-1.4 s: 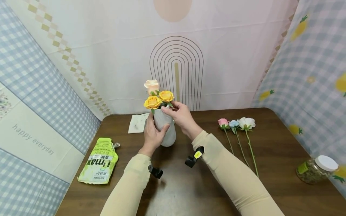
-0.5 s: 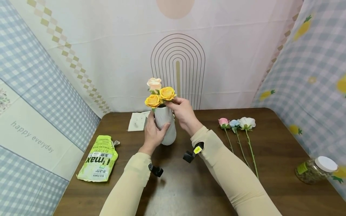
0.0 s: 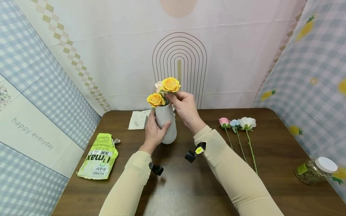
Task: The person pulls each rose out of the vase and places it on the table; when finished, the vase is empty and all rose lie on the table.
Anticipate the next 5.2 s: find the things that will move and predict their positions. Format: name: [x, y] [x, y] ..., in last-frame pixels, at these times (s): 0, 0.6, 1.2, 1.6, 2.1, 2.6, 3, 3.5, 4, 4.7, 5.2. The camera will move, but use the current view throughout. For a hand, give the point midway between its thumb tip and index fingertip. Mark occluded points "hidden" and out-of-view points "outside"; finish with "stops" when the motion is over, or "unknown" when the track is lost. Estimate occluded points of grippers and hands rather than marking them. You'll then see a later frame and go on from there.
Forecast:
yellow rose: [171, 85] [175, 88] [188, 85] [194, 83] [206, 82] [239, 78] [258, 89] [238, 105] [218, 112] [212, 117] [213, 122]
right hand: [168, 94] [170, 99] [177, 95] [182, 91] [192, 88] [222, 83] [242, 96] [233, 116] [221, 121] [215, 127] [214, 130]

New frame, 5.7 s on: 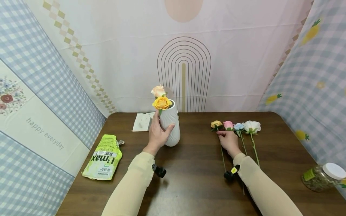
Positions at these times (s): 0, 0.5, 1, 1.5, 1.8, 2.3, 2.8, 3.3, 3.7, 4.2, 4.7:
yellow rose: [162, 103] [162, 103] [162, 103] [162, 103] [162, 103] [161, 103] [161, 101] [163, 99] [167, 96] [176, 93] [178, 91]
right hand: [219, 134] [220, 133] [220, 128] [194, 113] [172, 108] [164, 109] [163, 108] [164, 105] [167, 100] [172, 100] [174, 101]

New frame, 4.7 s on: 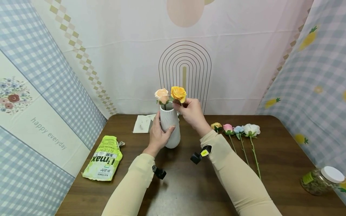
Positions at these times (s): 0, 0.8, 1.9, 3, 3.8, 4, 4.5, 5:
yellow rose: [178, 94] [184, 92] [218, 84] [226, 106] [208, 120] [206, 123] [204, 127] [204, 125]
right hand: [174, 103] [177, 101] [204, 89] [231, 116] [211, 129] [208, 132] [207, 137] [208, 133]

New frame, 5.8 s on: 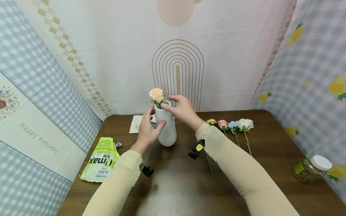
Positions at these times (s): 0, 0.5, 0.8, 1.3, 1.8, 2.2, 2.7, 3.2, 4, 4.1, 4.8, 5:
pale peach rose: [156, 95] [157, 95] [154, 96] [154, 91] [166, 84] [172, 86] [174, 85] [179, 85] [195, 76] [198, 75] [241, 85] [247, 87]
right hand: [166, 102] [159, 103] [158, 102] [158, 98] [164, 95] [169, 100] [170, 100] [171, 100] [182, 90] [184, 89] [224, 90] [230, 95]

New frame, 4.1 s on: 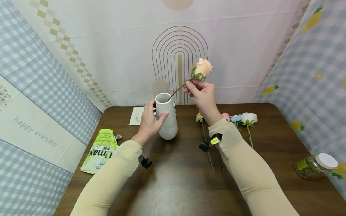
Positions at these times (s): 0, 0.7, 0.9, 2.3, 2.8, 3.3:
pale peach rose: [203, 67] [249, 78] [255, 81] [192, 118] stops
right hand: [187, 81] [230, 83] [236, 89] [192, 129] stops

